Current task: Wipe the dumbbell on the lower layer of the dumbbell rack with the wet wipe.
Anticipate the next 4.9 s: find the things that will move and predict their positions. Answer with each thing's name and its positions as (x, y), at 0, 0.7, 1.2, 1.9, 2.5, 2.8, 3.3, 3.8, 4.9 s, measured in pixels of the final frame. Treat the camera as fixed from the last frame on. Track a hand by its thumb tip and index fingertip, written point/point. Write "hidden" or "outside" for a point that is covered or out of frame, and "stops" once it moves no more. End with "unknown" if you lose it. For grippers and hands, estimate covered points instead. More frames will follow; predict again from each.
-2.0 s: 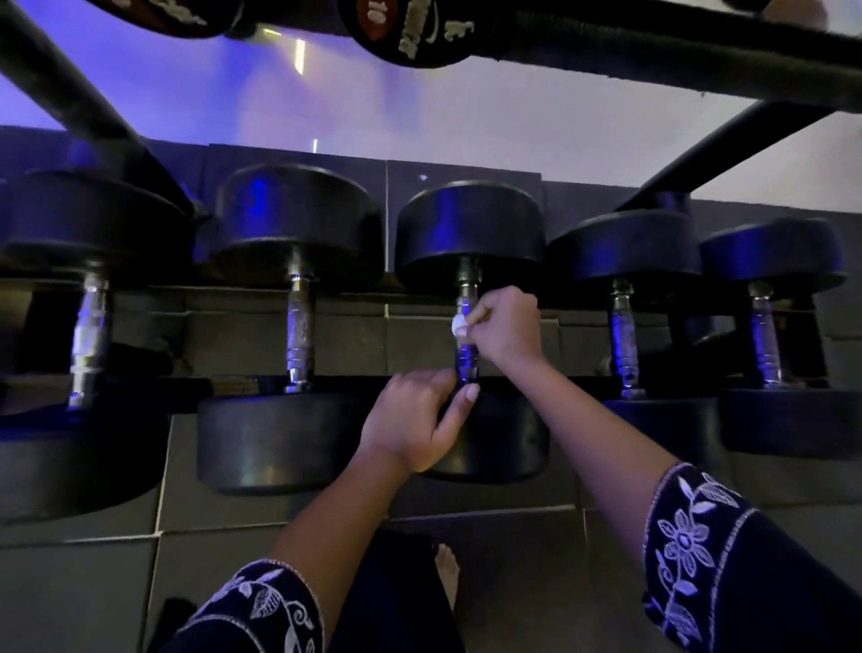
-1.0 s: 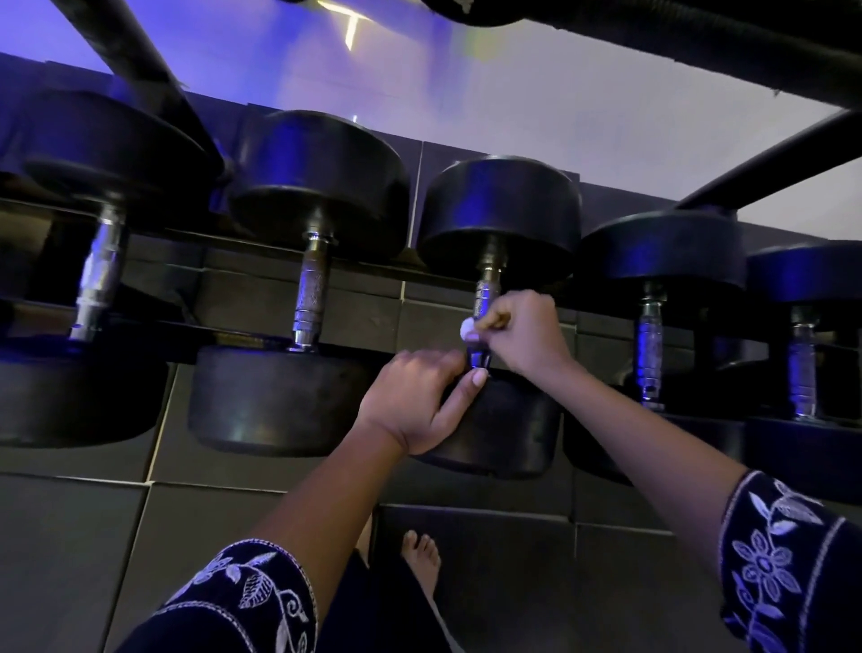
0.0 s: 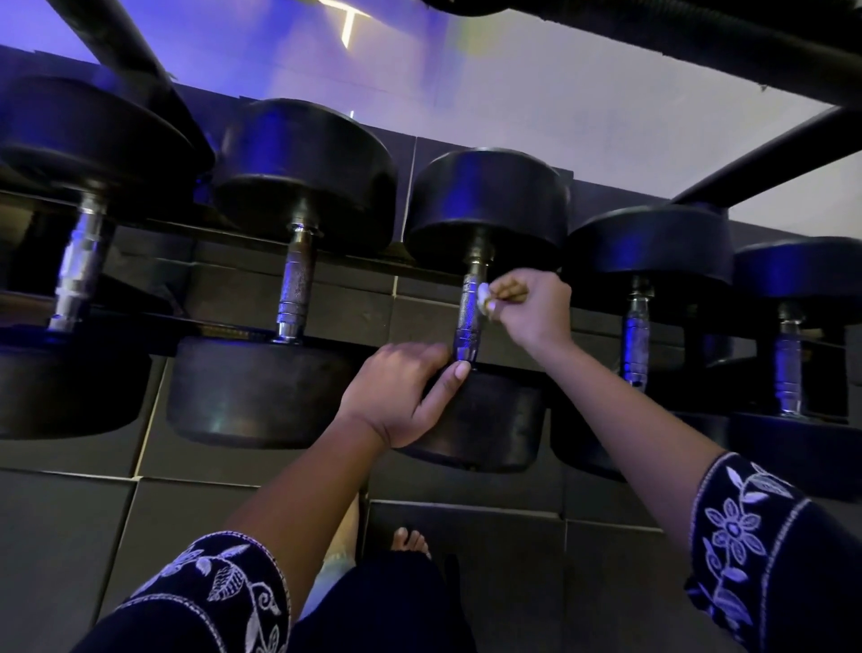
crumpled white wet wipe: (485, 299) (473, 303) (474, 284) (468, 315) (491, 295) (489, 302) (447, 313) (450, 333) (477, 284)
right hand: (481, 302)/(486, 297) (474, 309)/(477, 301) (477, 285)/(479, 280) (468, 316)/(472, 308) (489, 302)/(499, 293) (489, 317)/(491, 301) (482, 342)/(461, 315) (490, 342)/(481, 320) (476, 283)/(479, 278)

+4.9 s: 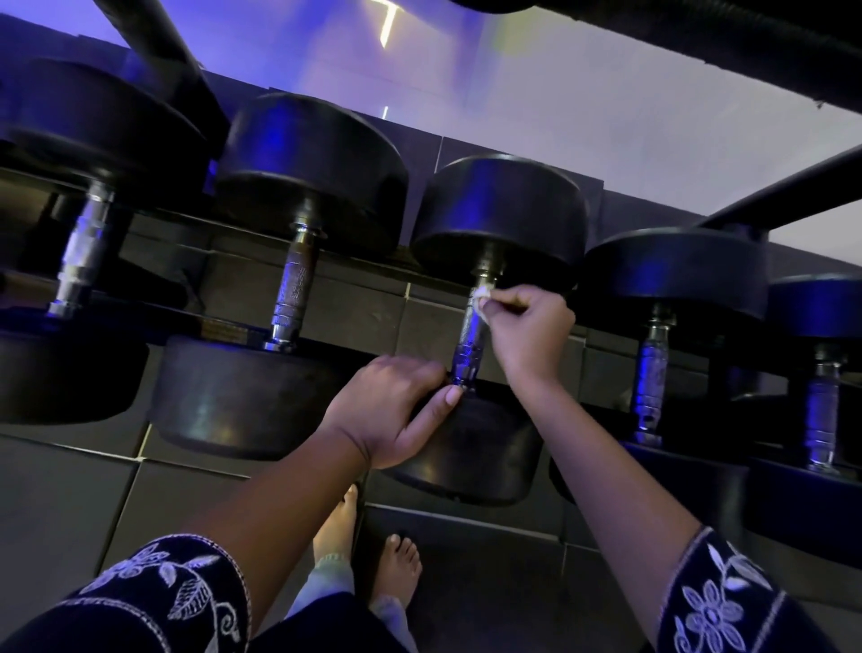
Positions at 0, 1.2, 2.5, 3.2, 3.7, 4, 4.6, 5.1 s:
crumpled white wet wipe: (482, 299) (455, 365) (454, 346) (492, 345) (484, 348) (487, 322) (542, 357) (684, 370)
left hand: (456, 382)/(438, 396) (456, 383)/(436, 394) (456, 383)/(443, 393) (454, 383)/(440, 398) (456, 382)/(436, 397) (454, 382)/(433, 399) (475, 361)/(443, 388) (679, 433)/(650, 441)
right hand: (481, 298)/(486, 292) (468, 367)/(456, 360) (480, 360)/(450, 344) (497, 363)/(487, 346) (485, 360)/(479, 343) (481, 328)/(480, 319) (552, 361)/(548, 342) (693, 366)/(684, 361)

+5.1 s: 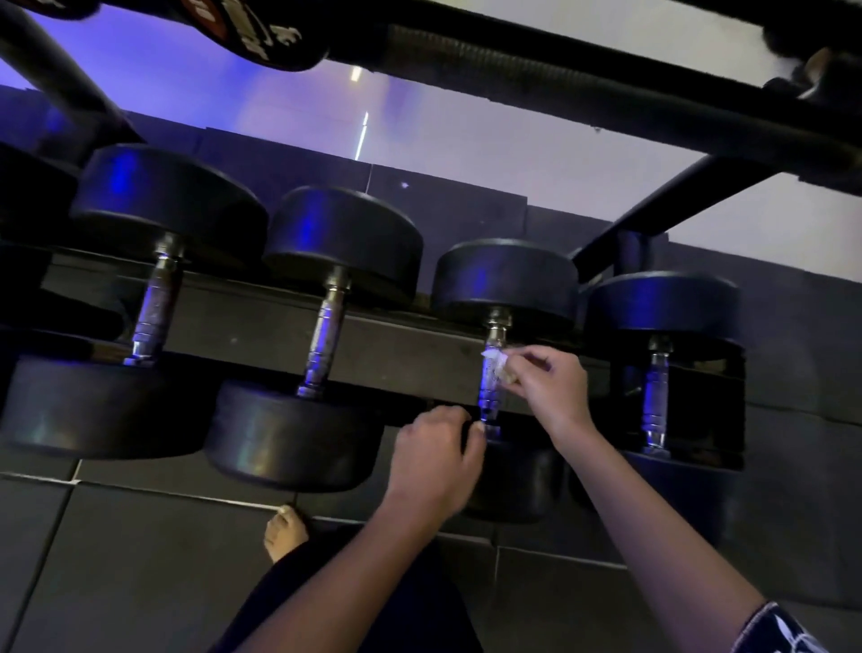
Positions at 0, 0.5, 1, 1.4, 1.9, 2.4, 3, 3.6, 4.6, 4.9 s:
crumpled white wet wipe: (497, 364) (500, 358) (495, 342) (500, 343) (504, 342) (508, 345) (506, 377) (506, 385) (482, 370) (500, 378)
right hand: (504, 360)/(496, 356) (496, 369)/(503, 351) (498, 343)/(497, 336) (498, 341)/(504, 336) (499, 345)/(505, 343) (511, 351)/(515, 343) (506, 385)/(505, 368) (508, 388)/(506, 374) (484, 368)/(478, 365) (502, 377)/(501, 367)

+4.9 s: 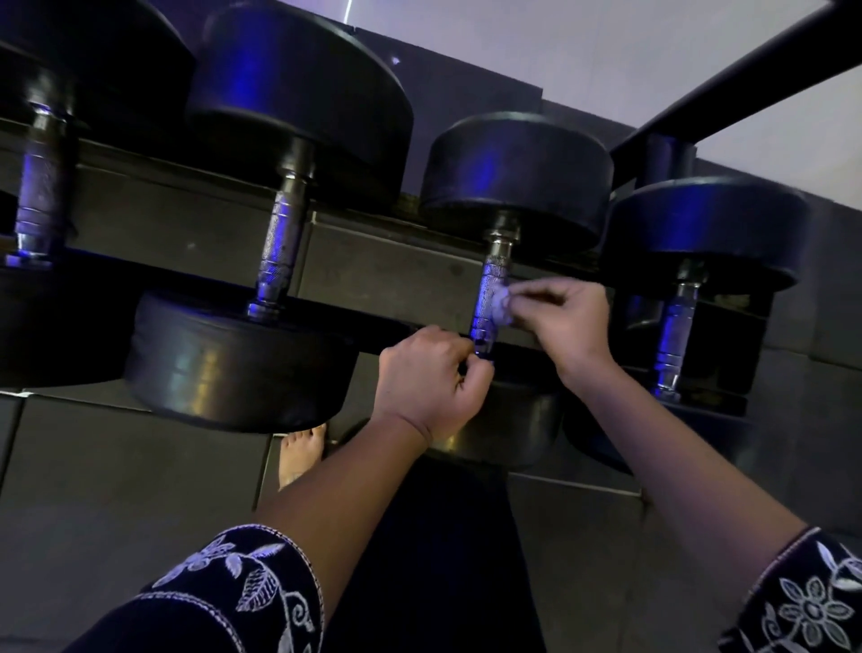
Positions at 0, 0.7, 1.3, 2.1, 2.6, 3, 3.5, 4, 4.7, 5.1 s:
crumpled white wet wipe: (501, 306) (510, 267) (475, 281) (490, 346) (488, 346) (483, 345) (482, 320) (462, 294) (488, 280) (526, 303)
right hand: (503, 304)/(503, 292) (513, 278)/(514, 258) (496, 298)/(478, 279) (496, 357)/(495, 340) (495, 339)/(498, 334) (480, 341)/(491, 337) (503, 337)/(485, 326) (480, 315)/(468, 313) (507, 294)/(496, 290) (537, 308)/(533, 296)

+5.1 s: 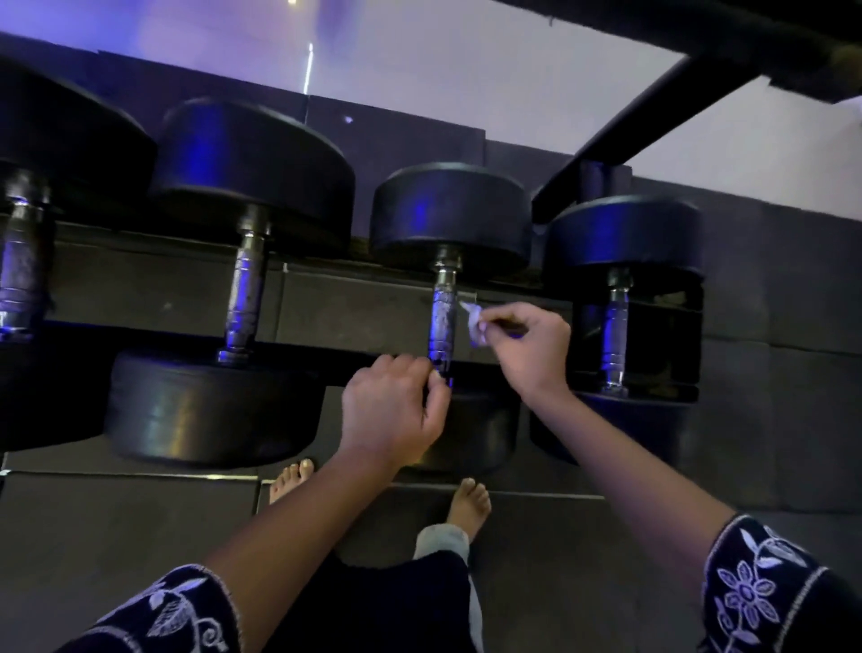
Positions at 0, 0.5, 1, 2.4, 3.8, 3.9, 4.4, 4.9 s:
crumpled white wet wipe: (474, 323) (633, 319) (625, 347) (625, 363) (626, 322) (622, 309) (632, 315) (599, 319)
left hand: (433, 375)/(421, 395) (662, 412)/(613, 371) (653, 417)/(616, 394) (651, 418)/(617, 397) stops
right hand: (485, 327)/(478, 316) (640, 317)/(641, 310) (628, 348)/(624, 337) (633, 363)/(629, 354) (623, 320)/(634, 310) (620, 305)/(631, 298) (632, 323)/(635, 317) (606, 329)/(599, 331)

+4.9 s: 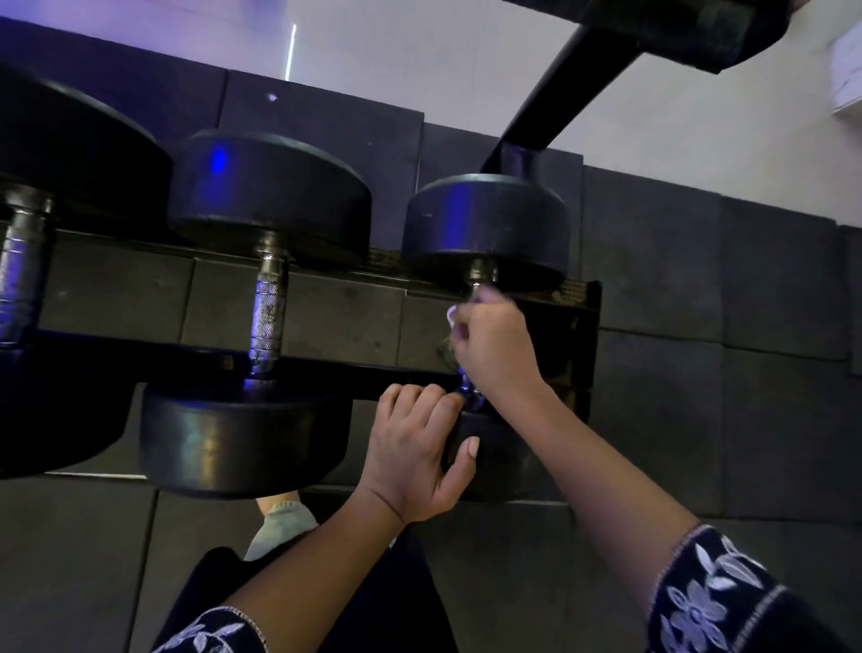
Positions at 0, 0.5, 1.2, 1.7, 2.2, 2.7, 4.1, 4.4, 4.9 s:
crumpled white wet wipe: (453, 316) (481, 314) (459, 336) (458, 353) (494, 362) (478, 370) (468, 352) stops
left hand: (473, 431)/(459, 407) (471, 430)/(456, 403) (471, 432)/(458, 405) (471, 432)/(457, 404) (470, 432)/(456, 404) (473, 426)/(458, 415) (471, 404)/(453, 394) stops
right hand: (458, 327)/(454, 329) (490, 304)/(482, 296) (480, 353)/(457, 332) (489, 362)/(460, 339) (502, 363)/(487, 359) (476, 373)/(480, 372) (469, 345)/(479, 354) (473, 352)/(483, 355) (468, 354)/(470, 366)

